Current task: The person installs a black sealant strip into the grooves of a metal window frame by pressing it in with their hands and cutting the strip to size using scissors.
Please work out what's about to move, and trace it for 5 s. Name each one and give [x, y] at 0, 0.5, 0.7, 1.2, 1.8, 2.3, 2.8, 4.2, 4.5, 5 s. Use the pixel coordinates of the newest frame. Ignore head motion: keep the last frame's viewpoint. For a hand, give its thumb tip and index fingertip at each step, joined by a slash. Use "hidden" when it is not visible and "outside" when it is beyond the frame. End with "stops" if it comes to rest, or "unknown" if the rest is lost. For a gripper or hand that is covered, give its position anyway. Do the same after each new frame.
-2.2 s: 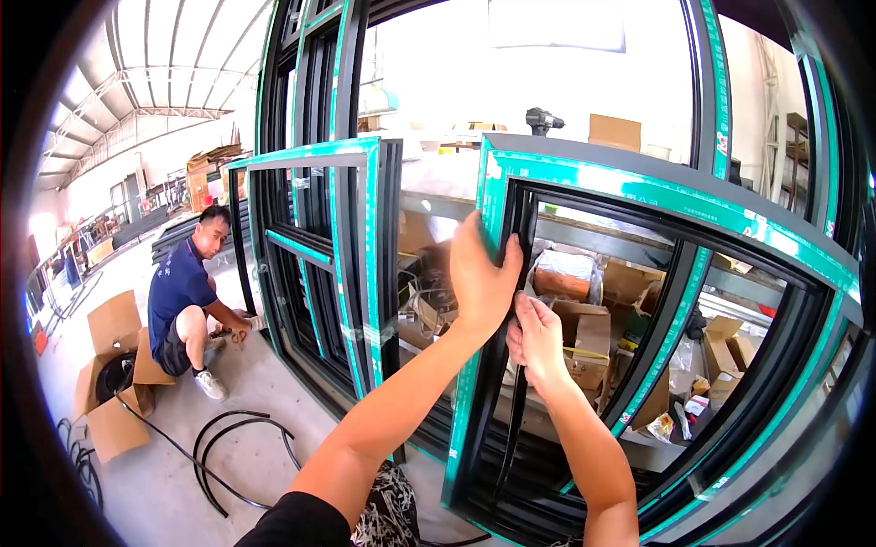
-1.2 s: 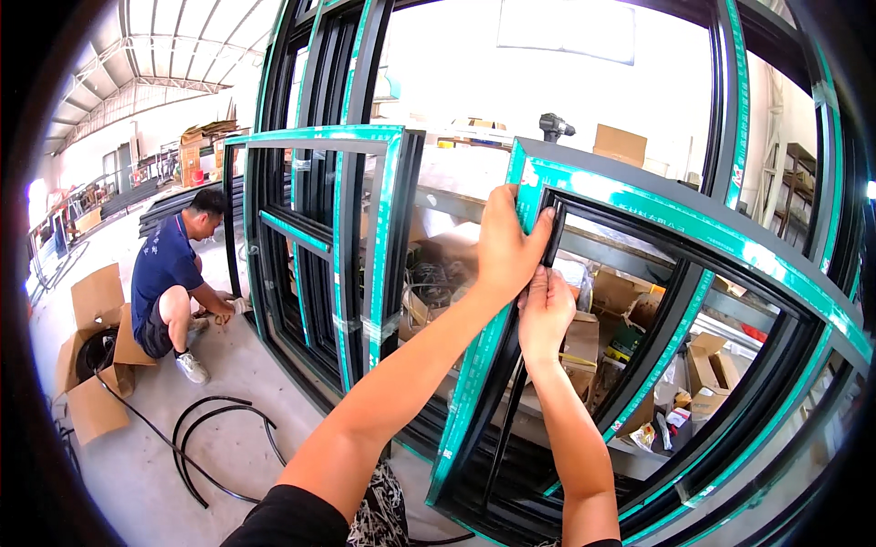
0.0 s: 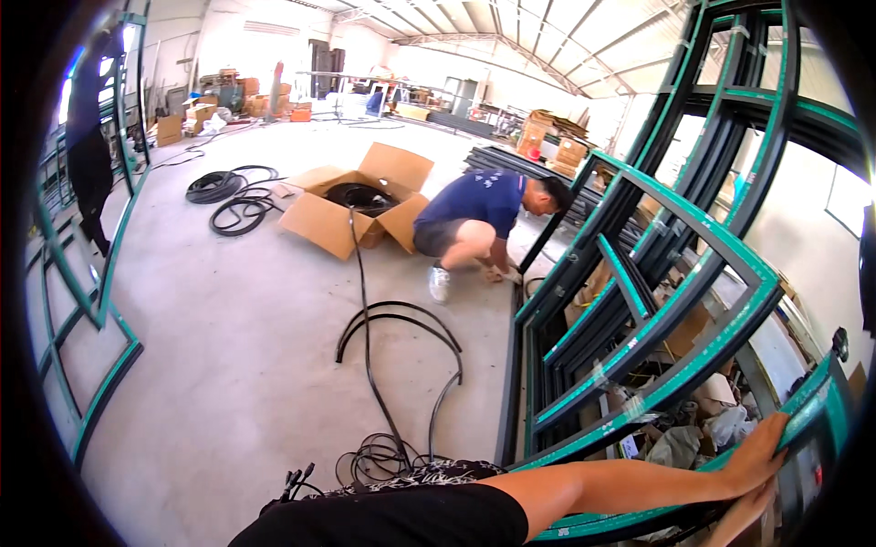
black rubber sealant strip: [706, 513] [706, 509] [700, 514] [699, 506] [681, 513] [650, 530] stops
left hand: [777, 448]/[784, 415] [761, 461]/[764, 432] [761, 459]/[763, 431] [736, 475]/[736, 449] [785, 431]/[776, 411] [751, 457]/[750, 426] [729, 478]/[723, 454] stops
right hand: [766, 472]/[778, 460] [691, 505]/[718, 494] [686, 503]/[714, 494] [681, 502]/[706, 491] [625, 528]/[662, 516] unknown

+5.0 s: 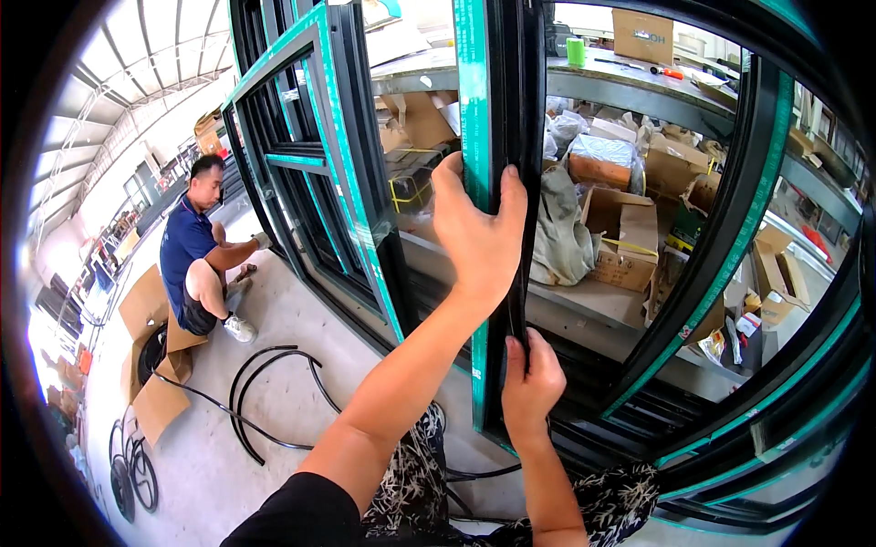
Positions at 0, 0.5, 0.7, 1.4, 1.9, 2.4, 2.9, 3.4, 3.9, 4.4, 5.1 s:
black rubber sealant strip: [519, 308] [544, 281] [542, 289] [521, 293] [519, 304] [519, 309] [517, 313] [514, 329] [510, 332] [517, 334] [518, 335]
left hand: [510, 170]/[471, 158] [508, 183]/[467, 159] [508, 181]/[466, 160] [507, 191]/[470, 169] [524, 217]/[455, 171] [516, 192]/[452, 149] [515, 209]/[448, 165] [525, 159]/[446, 111] [508, 230]/[459, 200] [511, 233]/[448, 190] [507, 234]/[444, 194]
right hand: [510, 341]/[526, 332] [557, 330]/[569, 327] [549, 340]/[565, 336] [512, 321]/[526, 301] [509, 319]/[510, 298] [503, 318]/[501, 304] [501, 317]/[499, 317] [498, 355]/[513, 338] [488, 373]/[503, 347] [502, 372]/[517, 349] [490, 368]/[507, 350]

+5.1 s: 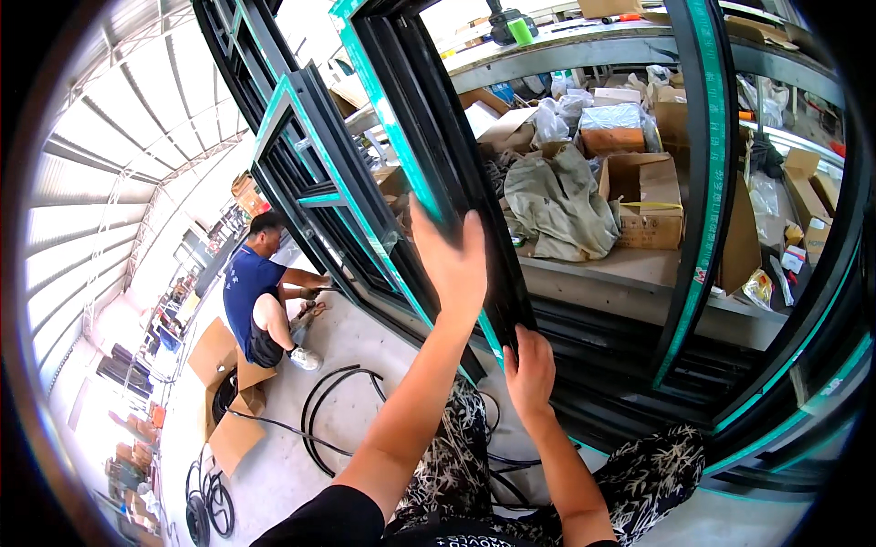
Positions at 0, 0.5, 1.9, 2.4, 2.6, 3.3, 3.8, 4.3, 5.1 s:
left hand: [472, 215]/[412, 195] [492, 236]/[429, 208] [483, 223]/[418, 209] [485, 257]/[446, 237] [481, 255]/[442, 234] [490, 292]/[508, 288] [486, 293]/[501, 287] [488, 271]/[499, 271] [497, 319]/[509, 316]
right hand: [510, 347]/[521, 326] [512, 354]/[521, 342] [509, 338]/[516, 317] [516, 333]/[519, 326] stops

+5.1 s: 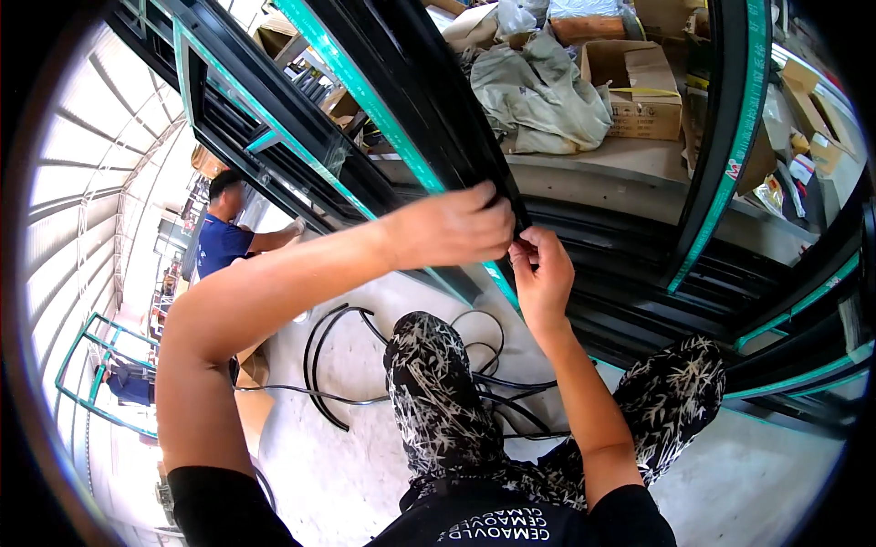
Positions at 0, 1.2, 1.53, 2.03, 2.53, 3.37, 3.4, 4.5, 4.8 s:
black rubber sealant strip: [516, 222] [527, 243] [531, 269] [538, 299] [541, 323] [530, 314] [530, 314] [528, 313] [522, 311]
left hand: [481, 236]/[496, 230] [502, 259]/[517, 247] [502, 267]/[515, 258] [515, 311]/[532, 298] [539, 315]/[541, 314] [530, 306]/[533, 304] [530, 306]/[533, 305] [535, 300]/[527, 298] [532, 295]/[526, 293]
right hand: [511, 245]/[524, 237] [518, 266]/[525, 258] [605, 271]/[602, 269] [537, 355]/[532, 357] [543, 332]/[535, 334] [533, 311]/[518, 312] [533, 311]/[518, 310] [527, 308]/[518, 299] [526, 309]/[520, 301]

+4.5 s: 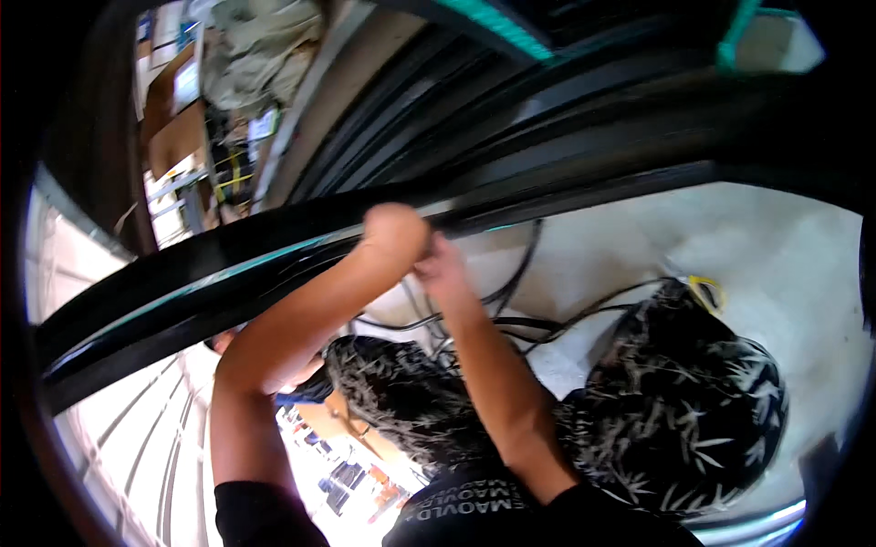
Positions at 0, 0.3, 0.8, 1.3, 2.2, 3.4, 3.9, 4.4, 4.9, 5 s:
black rubber sealant strip: [427, 242] [424, 241] [449, 234] [436, 241] [444, 239] [435, 241] [435, 239] [440, 238] [448, 242] [455, 241]
left hand: [406, 239]/[400, 241] [402, 233]/[399, 234] [425, 238]/[422, 238] [419, 262]/[418, 253] [426, 259]/[421, 254] [409, 248]/[407, 246] [410, 249]/[409, 248] [414, 253]/[411, 248] [423, 258]/[421, 256] [433, 257]/[431, 256]
right hand: [431, 228]/[415, 228] [436, 225]/[424, 222] [454, 220]/[442, 224] [445, 228]/[431, 234] [447, 226]/[434, 234] [446, 225]/[434, 224] [443, 220]/[433, 222] [451, 227]/[434, 228] [454, 225]/[433, 228] [462, 226]/[443, 234]

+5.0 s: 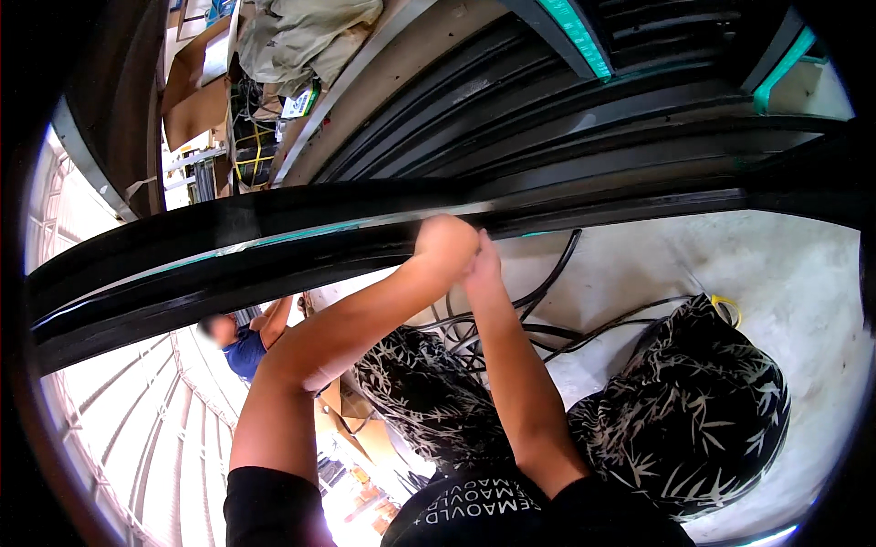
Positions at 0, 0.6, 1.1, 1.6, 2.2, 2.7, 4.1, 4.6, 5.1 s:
black rubber sealant strip: [475, 241] [470, 244] [440, 249] [434, 256] [355, 233] [331, 232] [324, 237] [327, 241] [333, 242]
left hand: [455, 253]/[452, 252] [448, 258]/[444, 255] [383, 269]/[382, 269] [396, 257]/[394, 249] [152, 351]/[150, 300] [140, 369]/[153, 327] [237, 305]/[233, 290] [341, 261]/[316, 270] [319, 259]/[278, 303]
right hand: [480, 229]/[462, 236] [472, 229]/[453, 231] [473, 239]/[475, 222] [453, 252]/[453, 232] [376, 253]/[373, 240] [353, 259]/[359, 241] [349, 261]/[350, 256] [348, 255]/[351, 257] [358, 254]/[348, 249]

